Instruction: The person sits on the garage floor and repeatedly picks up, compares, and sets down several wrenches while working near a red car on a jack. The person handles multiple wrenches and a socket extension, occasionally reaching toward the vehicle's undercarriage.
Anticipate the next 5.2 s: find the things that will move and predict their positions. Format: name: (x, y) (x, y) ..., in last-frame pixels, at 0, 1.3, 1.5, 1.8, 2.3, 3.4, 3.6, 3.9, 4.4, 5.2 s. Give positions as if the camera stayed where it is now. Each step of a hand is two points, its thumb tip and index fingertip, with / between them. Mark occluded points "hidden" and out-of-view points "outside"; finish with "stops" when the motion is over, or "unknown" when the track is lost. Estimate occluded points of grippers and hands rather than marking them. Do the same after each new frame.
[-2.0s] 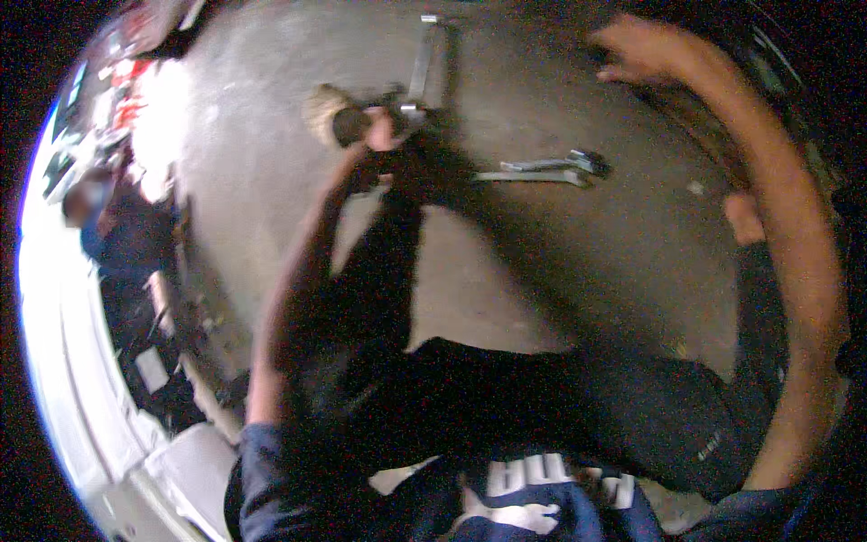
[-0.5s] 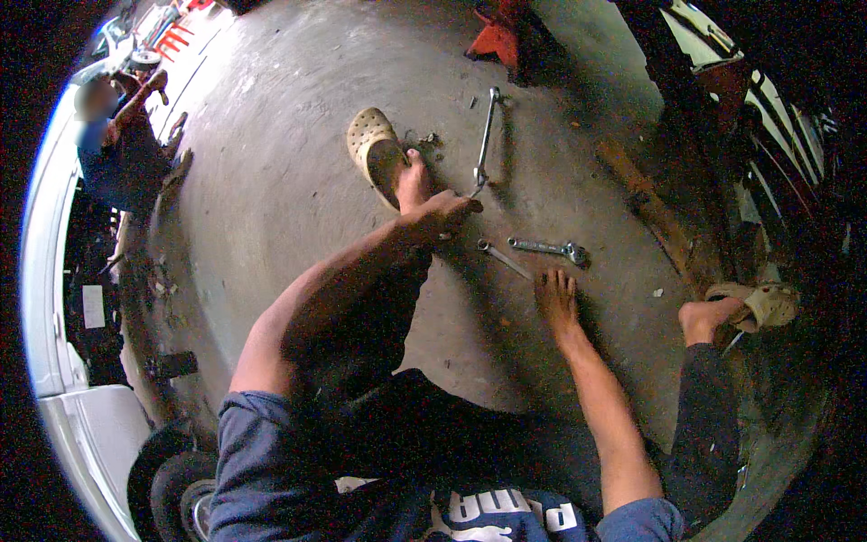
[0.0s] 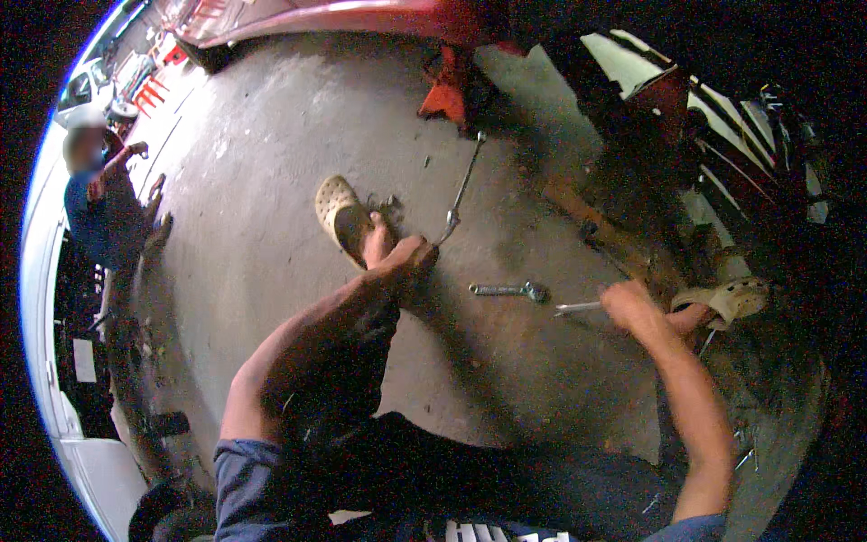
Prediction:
silver combination wrench: (467, 176) (399, 126) (416, 132) (420, 130) (409, 150) (431, 130) (429, 122) (440, 124) (452, 126) (436, 147)
offset ring wrench: (436, 245) (441, 202) (452, 210) (454, 205) (451, 209) (473, 217) (473, 215) (473, 219) (478, 219) (459, 224)
long silver combination wrench: (599, 306) (547, 273) (595, 314) (534, 297) (564, 307) (671, 266) (672, 272) (637, 272) (606, 285) (557, 330)
left hand: (398, 224)/(416, 238) (469, 223)/(469, 215) (481, 226)/(482, 212) (475, 217)/(480, 215) (461, 202)/(463, 200) (494, 212)/(505, 209) (489, 211)/(506, 214) (491, 217)/(508, 220) (499, 218)/(512, 224) (471, 207)/(478, 208)
right hand: (609, 308)/(605, 297) (551, 333)/(544, 318) (534, 329)/(525, 325) (529, 329)/(534, 333) (518, 329)/(516, 333) (604, 253)/(594, 255) (605, 250)/(605, 239) (641, 216)/(626, 246) (577, 251)/(570, 259) (520, 340)/(515, 330)

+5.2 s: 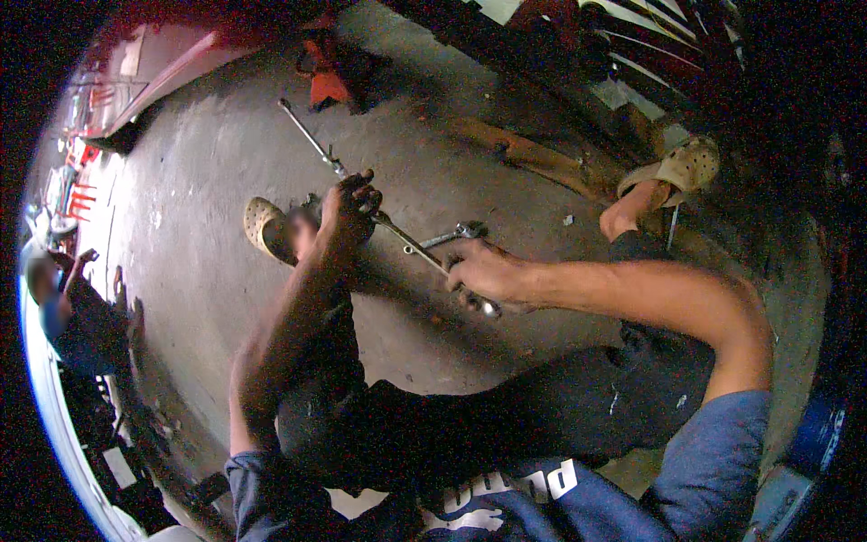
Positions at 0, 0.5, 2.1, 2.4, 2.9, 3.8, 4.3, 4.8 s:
silver combination wrench: (310, 137) (304, 143) (287, 107) (304, 151) (327, 176) (343, 195) (338, 186) (345, 185)
offset ring wrench: (359, 196) (348, 185) (343, 168) (355, 199) (377, 220) (400, 234) (391, 221) (398, 223)
long silver combination wrench: (436, 264) (422, 242) (421, 256) (423, 257) (434, 275) (439, 281) (414, 279) (423, 276)
left hand: (363, 176)/(371, 174) (346, 171)/(352, 166) (355, 163)/(357, 172) (371, 191)/(370, 199) (384, 207)/(383, 217) (409, 227)/(409, 238) (424, 215)/(410, 222) (422, 216)/(409, 223)
right hand: (445, 284)/(440, 276) (435, 253)/(441, 253) (410, 246)/(419, 266) (412, 263)/(425, 277) (424, 303)/(442, 283) (446, 335)/(441, 277) (457, 357)/(426, 299) (441, 322)/(425, 293)

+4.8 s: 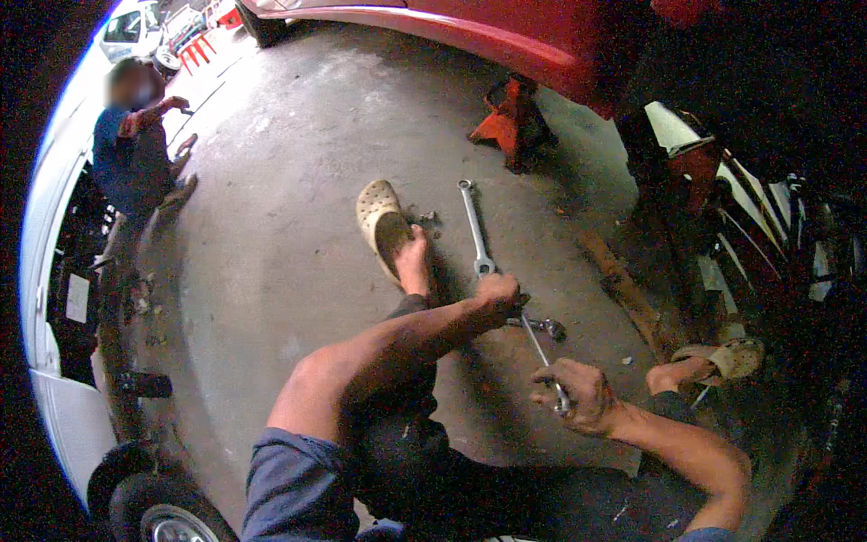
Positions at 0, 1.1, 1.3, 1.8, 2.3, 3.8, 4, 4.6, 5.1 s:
offset ring wrench: (500, 289) (521, 346) (519, 313) (535, 267) (541, 286) (539, 326) (541, 316) (562, 324) (574, 347)
long silver combination wrench: (542, 358) (596, 378) (579, 387) (565, 371) (593, 352) (610, 353) (616, 350) (628, 332) (619, 329)
left hand: (524, 295)/(508, 294) (528, 363)/(522, 357) (517, 332)/(513, 324) (539, 257)/(541, 258) (549, 274)/(557, 276) (539, 346)/(542, 342) (526, 323)/(526, 314) (500, 303)/(499, 286) (468, 338)/(471, 330)
right hand: (534, 400)/(537, 372) (562, 378)/(575, 356) (556, 383)/(567, 361) (562, 352)/(562, 336) (578, 331)/(572, 308) (586, 343)/(575, 322) (595, 337)/(589, 320) (606, 328)/(597, 323) (605, 334)/(603, 340)

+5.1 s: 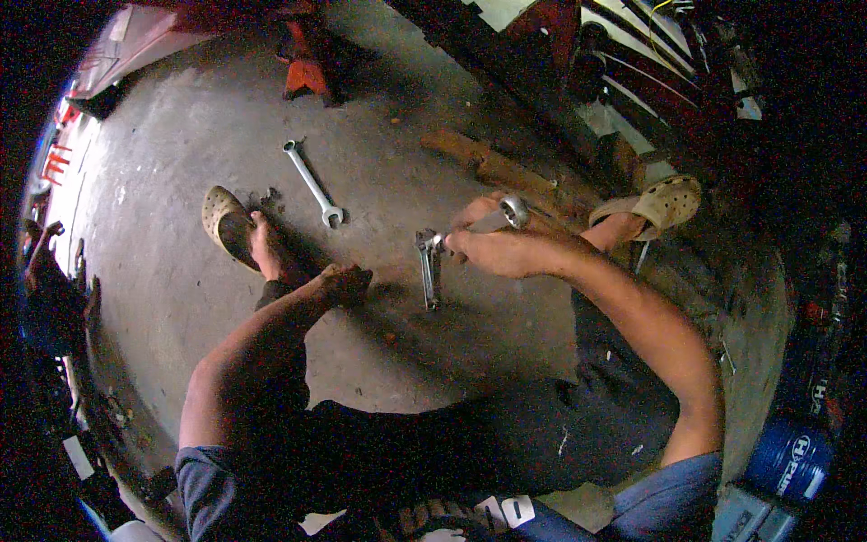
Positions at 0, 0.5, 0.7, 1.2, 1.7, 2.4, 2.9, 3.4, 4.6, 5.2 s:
offset ring wrench: (425, 272) (525, 313) (538, 306) (507, 292) (503, 280) (506, 289) (476, 272) (481, 262) (411, 225) (410, 237)
long silver combination wrench: (477, 226) (516, 239) (530, 237) (536, 215) (534, 198) (524, 204) (499, 205) (511, 220) (528, 135) (502, 155)
adjustable wrench: (433, 272) (433, 272) (433, 272) (426, 270) (399, 291) (365, 222) (357, 284) (353, 270) stops
left hand: (361, 292)/(361, 283) (377, 300)/(374, 288) (376, 305)/(375, 295) (419, 263)/(404, 259) (411, 278)/(401, 274) (366, 224)/(361, 222) (360, 289)/(360, 285) (421, 269)/(422, 266) (430, 214)/(420, 210) (427, 227)/(417, 218)
right hand: (456, 242)/(463, 247) (524, 265)/(534, 266) (536, 257)/(546, 256) (530, 245)/(541, 246) (516, 215)/(521, 239) (501, 218)/(512, 240) (478, 208)/(506, 218) (499, 232)/(513, 228) (588, 119)/(614, 106) (556, 132)/(566, 135)

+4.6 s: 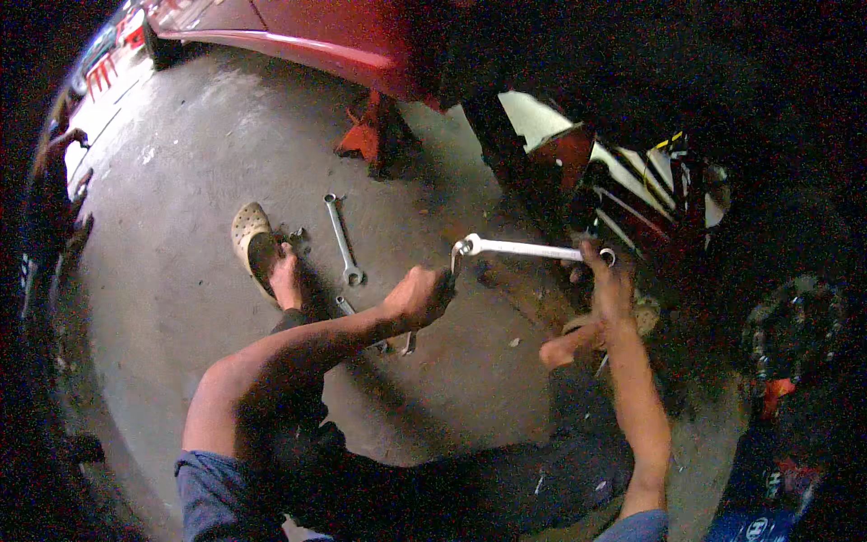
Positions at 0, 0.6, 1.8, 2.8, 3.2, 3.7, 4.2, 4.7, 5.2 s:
offset ring wrench: (433, 298) (426, 307) (431, 302) (448, 291) (440, 281) (451, 280) (441, 264) (434, 250) (420, 283)
long silver combination wrench: (538, 251) (517, 261) (519, 267) (527, 256) (557, 239) (535, 237) (518, 228) (534, 267) (544, 270)
left hand: (452, 293)/(442, 288) (442, 303)/(435, 295) (451, 285)/(448, 251) (459, 268)/(452, 238) (458, 264)/(451, 235) (463, 262)/(466, 245) (451, 243)/(455, 229) (452, 255)/(463, 235) (460, 268)/(463, 255)
right hand: (582, 247)/(600, 239) (559, 253)/(563, 255) (535, 275)/(538, 274) (540, 260)/(538, 263) (593, 225)/(571, 243) (571, 222)/(552, 237) (538, 224)/(533, 237) (506, 247)/(502, 249) (524, 252)/(516, 260)

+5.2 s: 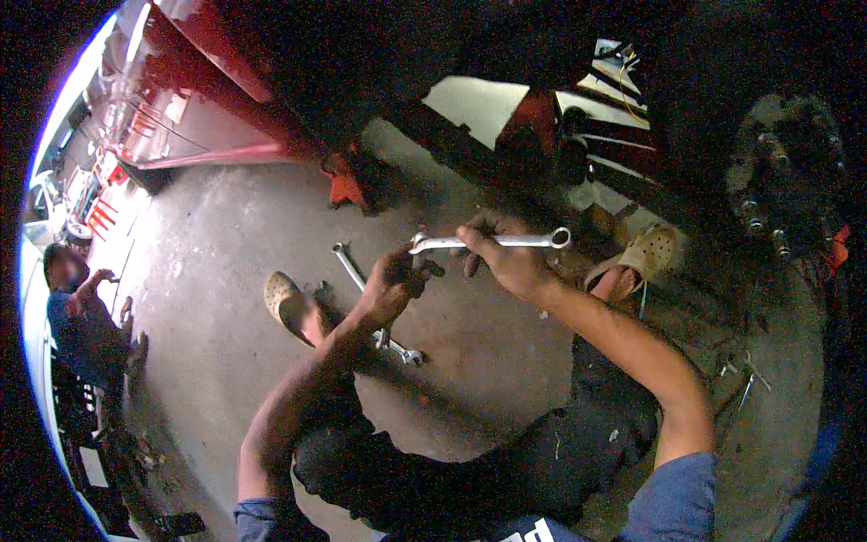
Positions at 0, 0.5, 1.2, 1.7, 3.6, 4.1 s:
offset ring wrench: (398, 294) (391, 319) (389, 322) (442, 284) (420, 345) (417, 315)
long silver combination wrench: (492, 241) (478, 252) (481, 275) (470, 273) (506, 259) (501, 245)
left hand: (426, 268)/(429, 256) (413, 275)/(406, 243) (424, 296)/(414, 241) (452, 286)/(443, 250) (423, 280)/(446, 280) (430, 285)/(441, 274)
right hand: (462, 234)/(463, 244) (453, 251)/(456, 254) (472, 259)/(460, 265) (455, 262)/(454, 260) (452, 271)/(451, 270) (455, 270)/(450, 260)

